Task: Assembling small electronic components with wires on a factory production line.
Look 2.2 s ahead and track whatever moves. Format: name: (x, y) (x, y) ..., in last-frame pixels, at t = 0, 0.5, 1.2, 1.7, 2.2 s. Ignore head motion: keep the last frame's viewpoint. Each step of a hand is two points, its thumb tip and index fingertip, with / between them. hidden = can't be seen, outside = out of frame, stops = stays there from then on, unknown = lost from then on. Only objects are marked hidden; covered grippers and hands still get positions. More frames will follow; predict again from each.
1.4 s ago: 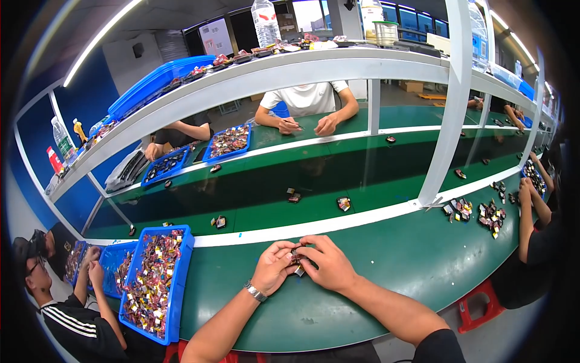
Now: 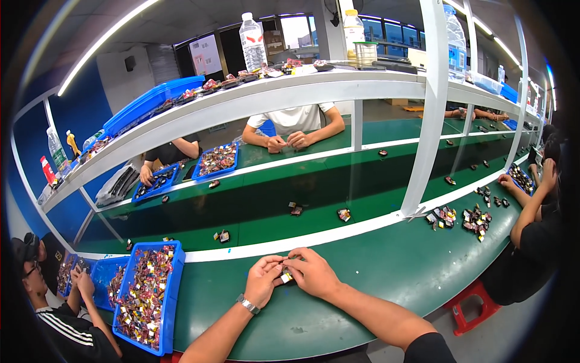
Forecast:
small black component with wires: (286, 273) (287, 277) (355, 226) (389, 196) (389, 196)
small black component with wires: (344, 215) (344, 215) (344, 215) (344, 226) (311, 243)
left hand: (278, 266)/(280, 259) (281, 268)/(280, 259) (284, 270)/(289, 266) (313, 284)/(313, 277) (310, 287)/(311, 281)
right hand: (291, 269)/(287, 264) (291, 267)/(289, 263) (364, 195)/(374, 194) (356, 214)/(362, 208) (331, 228)/(337, 211)

